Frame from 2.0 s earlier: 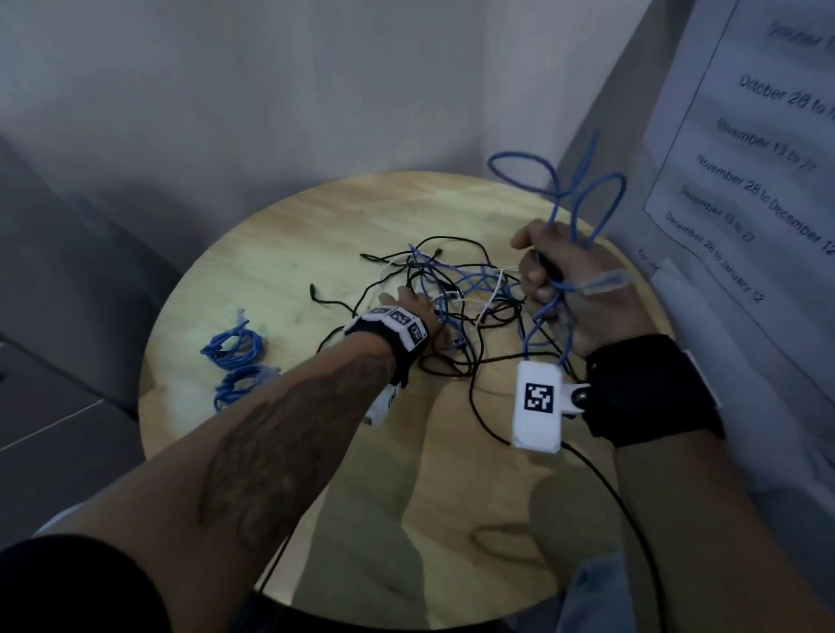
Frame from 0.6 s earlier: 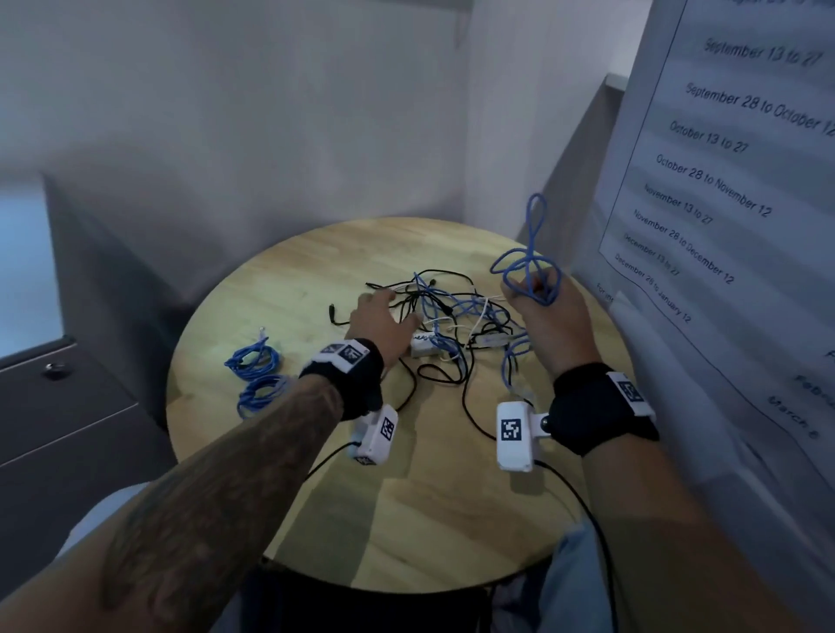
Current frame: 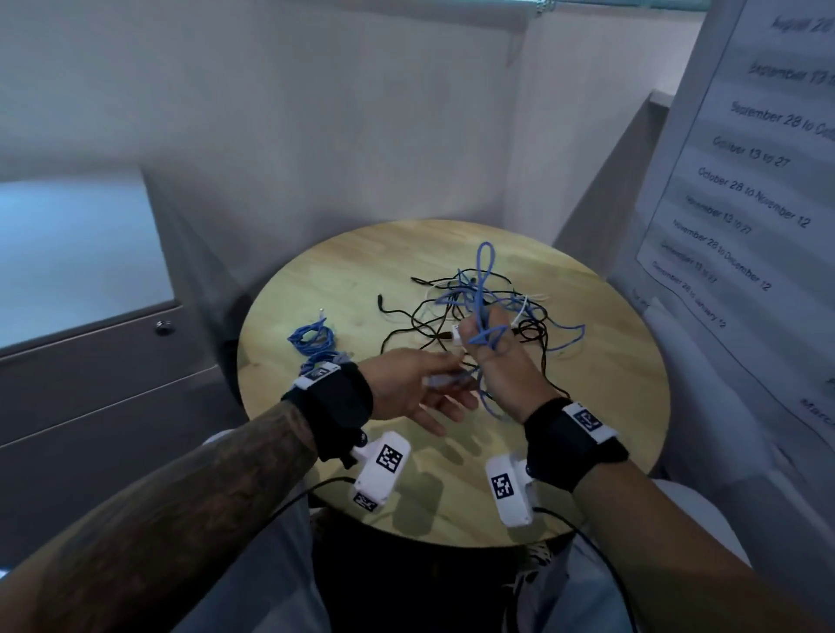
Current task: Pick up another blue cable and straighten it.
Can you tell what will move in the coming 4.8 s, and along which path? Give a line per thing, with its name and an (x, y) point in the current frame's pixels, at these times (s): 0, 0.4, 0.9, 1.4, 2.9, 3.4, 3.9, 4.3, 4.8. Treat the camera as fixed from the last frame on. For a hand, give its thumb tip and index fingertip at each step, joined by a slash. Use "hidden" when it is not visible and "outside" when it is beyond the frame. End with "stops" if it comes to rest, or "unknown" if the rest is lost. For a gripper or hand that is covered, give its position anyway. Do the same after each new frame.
blue network cable: (484, 320) (440, 387) (454, 402) (428, 385) (413, 373) (412, 392) (468, 374) (427, 335) (394, 370)
left hand: (460, 356)/(471, 389) (395, 332)/(396, 337) (418, 358)/(428, 375) (392, 335)/(400, 334) (358, 308)/(376, 304) (355, 314)/(370, 311) (445, 375)/(437, 411) (370, 311)/(356, 334) (361, 319)/(376, 318)
right hand: (463, 321)/(461, 328) (469, 429)/(467, 354) (445, 368)/(442, 373) (427, 383)/(420, 405) (421, 389)/(410, 394) (432, 399)/(438, 430) (470, 354)/(476, 386) (484, 350)/(486, 361) (428, 407)/(445, 433)

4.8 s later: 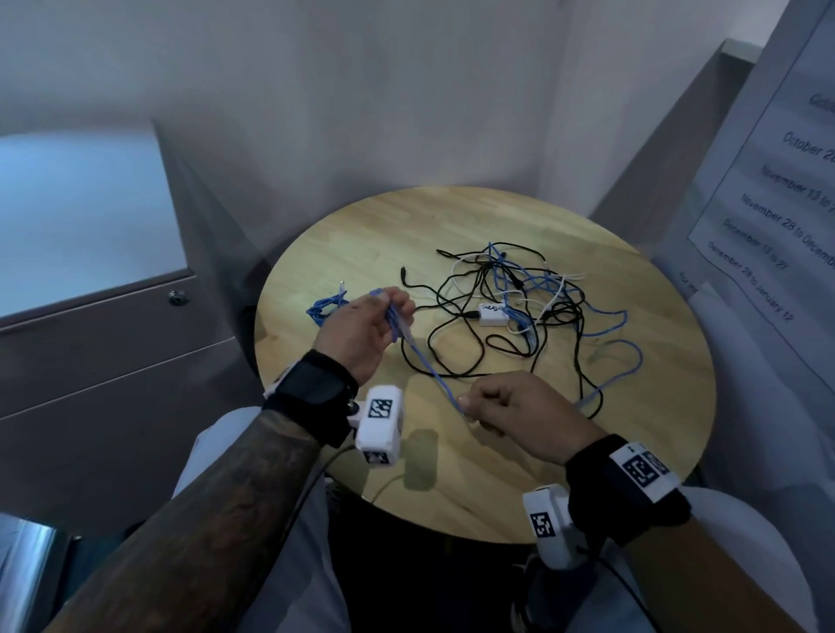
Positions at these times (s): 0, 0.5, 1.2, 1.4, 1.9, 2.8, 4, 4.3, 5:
blue network cable: (420, 355) (425, 342) (451, 350) (425, 329) (462, 368) (455, 363) (457, 365) (464, 376) (458, 370)
left hand: (385, 296)/(402, 296) (411, 308)/(422, 302) (441, 326)/(464, 336) (401, 294)/(423, 293) (465, 341)/(473, 377) (449, 341)/(455, 371) (447, 332)/(451, 359) (457, 348)/(464, 353) (451, 346)/(447, 353)
right hand: (457, 398)/(474, 427) (452, 408)/(442, 406) (482, 350)/(469, 353) (464, 376)/(453, 376) (482, 346)/(473, 353) (472, 363)/(469, 377) (482, 365)/(477, 378) (491, 355)/(488, 348) (460, 368)/(465, 338)

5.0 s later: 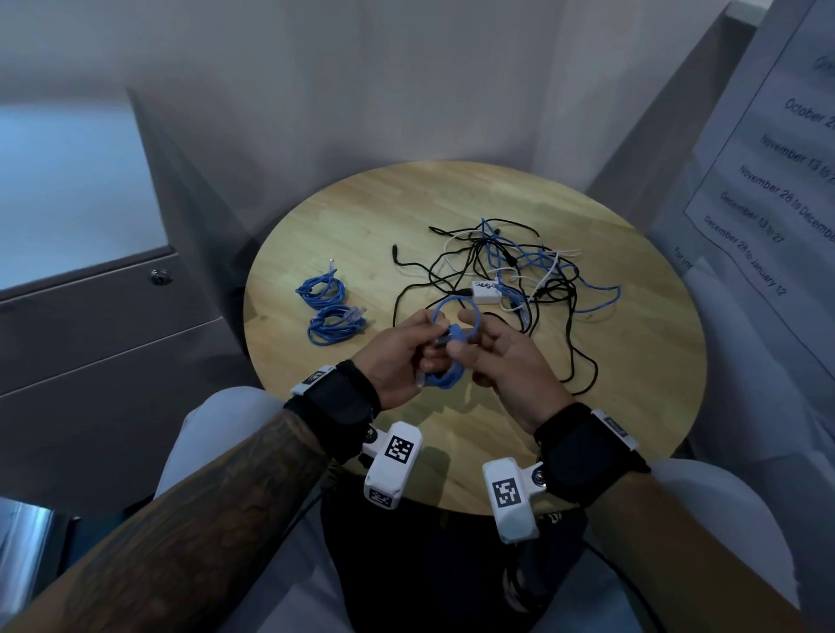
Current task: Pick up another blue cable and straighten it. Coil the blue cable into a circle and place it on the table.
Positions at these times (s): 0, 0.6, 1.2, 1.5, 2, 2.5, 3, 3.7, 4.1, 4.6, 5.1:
blue network cable: (449, 347) (462, 352) (456, 365) (457, 365) (468, 359) (457, 352) (455, 350) (376, 352) (360, 354) hidden hidden
blue network cable: (528, 265) (528, 265) (528, 265) (528, 265) (528, 265) (528, 265) (528, 265) (528, 265) (522, 258) (552, 215) (595, 235)
tangle of black and white cables: (500, 278) (500, 278) (500, 278) (500, 278) (500, 278) (500, 278) (500, 278) (500, 278) (500, 278) (523, 286) (529, 285)
left hand: (442, 324)/(437, 330) (453, 351)/(455, 334) (459, 341)/(457, 346) (470, 348)/(461, 347) (463, 341)/(471, 354) (450, 329)/(464, 328) (447, 327)/(454, 323) (375, 328)/(375, 336) (344, 334)/(333, 337) (543, 244)/(531, 205) (529, 229)/(532, 233)
right hand: (451, 345)/(457, 315) (467, 326)/(472, 331) (464, 343)/(470, 334) (482, 324)/(469, 340) (525, 298)/(511, 300) (472, 326)/(456, 354) (459, 353)/(454, 354) (468, 300)/(469, 308) (506, 294)/(507, 295) (578, 192)/(571, 182) (618, 183)/(637, 183)

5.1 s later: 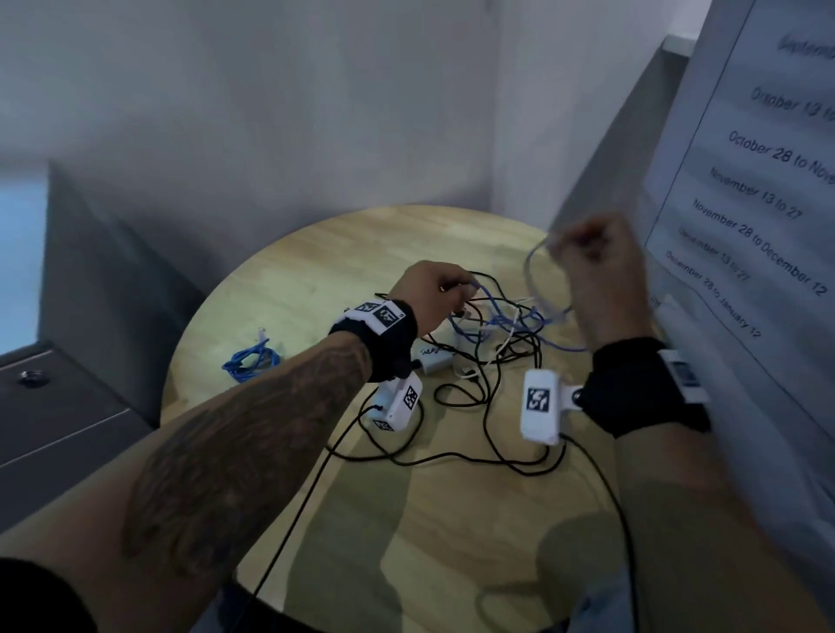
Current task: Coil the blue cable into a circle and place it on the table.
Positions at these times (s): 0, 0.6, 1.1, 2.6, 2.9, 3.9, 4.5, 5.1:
blue network cable: (535, 294) (569, 234) (542, 266) (547, 251) (567, 252) (554, 257) (584, 263) (604, 254)
tangle of black and white cables: (476, 346) (476, 344) (478, 351) (458, 351) (461, 351) (456, 354) (461, 358) (466, 358)
left hand: (469, 285)/(474, 289) (463, 311)/(468, 315) (488, 288)/(495, 292) (478, 311)/(477, 312) (465, 282)/(471, 291) (487, 325)/(486, 312) (500, 306)/(497, 321) (496, 324)/(498, 315)
right hand: (550, 238)/(571, 237) (623, 185)/(623, 199) (544, 229)/(526, 249) (539, 228)/(530, 250) (556, 229)/(558, 231) (554, 219)/(552, 250) (597, 223)/(605, 251) (623, 213)/(620, 244)

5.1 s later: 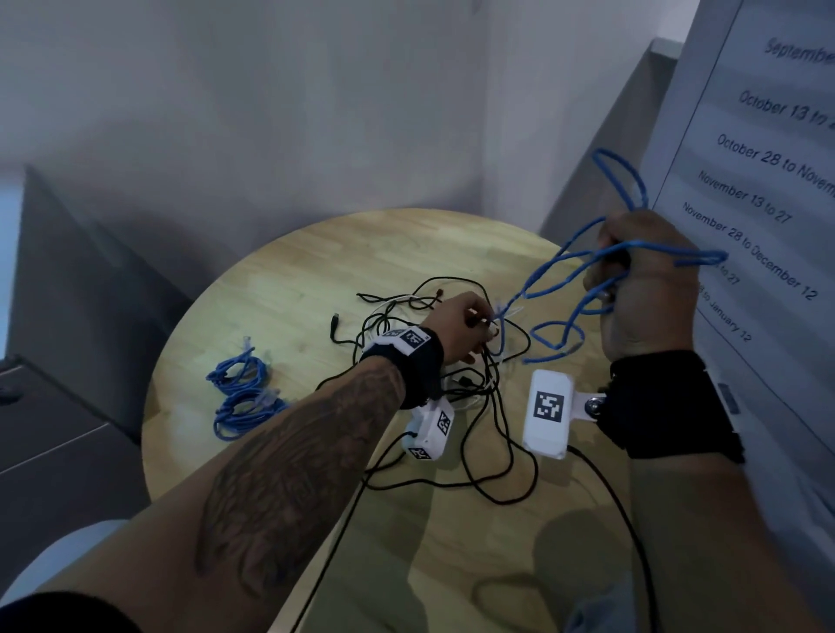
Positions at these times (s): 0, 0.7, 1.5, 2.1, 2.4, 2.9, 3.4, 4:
blue network cable: (594, 261) (564, 266) (564, 298) (551, 302) (550, 296) (463, 347) (392, 469) (397, 390)
tangle of black and white cables: (457, 365) (454, 350) (428, 376) (414, 335) (427, 300) (402, 325) stops
left hand: (487, 330)/(488, 321) (499, 276)/(506, 283) (451, 367)/(469, 347) (423, 411)/(422, 380) (427, 362)/(430, 341) (415, 360)/(429, 358) (283, 349)/(298, 374) (346, 333)/(361, 336)
right hand: (612, 221)/(609, 252) (571, 248)/(567, 272) (551, 295)/(553, 299) (544, 293)/(546, 302) (538, 286)/(539, 298) (445, 344)/(444, 355) (449, 428)/(518, 352) (406, 308)/(388, 347)

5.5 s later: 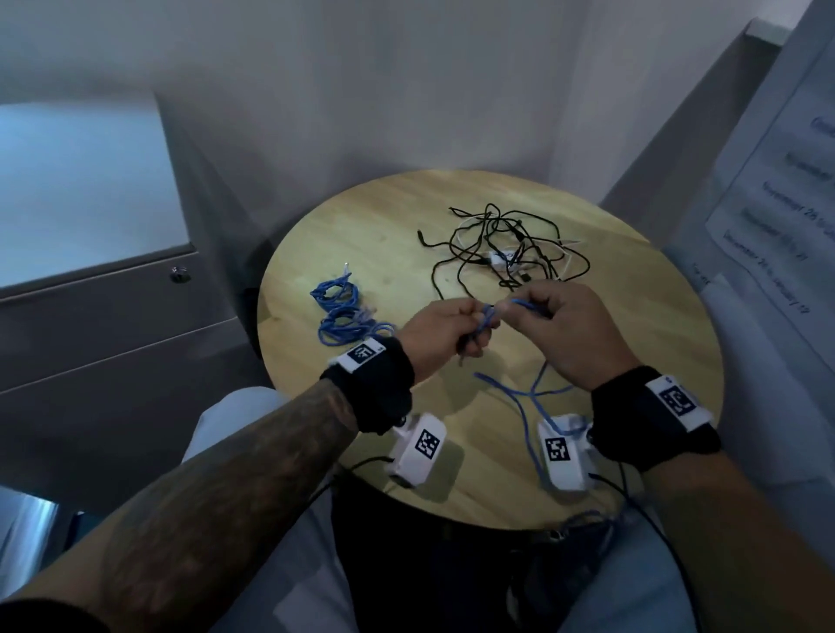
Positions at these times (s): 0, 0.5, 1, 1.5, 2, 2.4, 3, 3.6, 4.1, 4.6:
blue network cable: (515, 359) (500, 364) (443, 322) (456, 347) (490, 344) (439, 313) (491, 341) (435, 303) (496, 322) (439, 275)
left hand: (481, 314)/(492, 329) (482, 338)/(499, 348) (431, 283)/(441, 276) (449, 306)/(458, 300) (471, 312)/(490, 318) (419, 279)/(435, 275) (481, 325)/(496, 353) (421, 273)/(436, 270) (478, 313)/(483, 342) (407, 248)/(413, 261)
right hand: (499, 304)/(502, 319) (511, 300)/(504, 309) (450, 361)/(443, 362) (457, 358)/(474, 379) (504, 313)/(493, 319) (451, 364)/(450, 374) (518, 309)/(513, 315) (436, 369)/(435, 352) (513, 306)/(509, 323) (531, 294)/(528, 319)

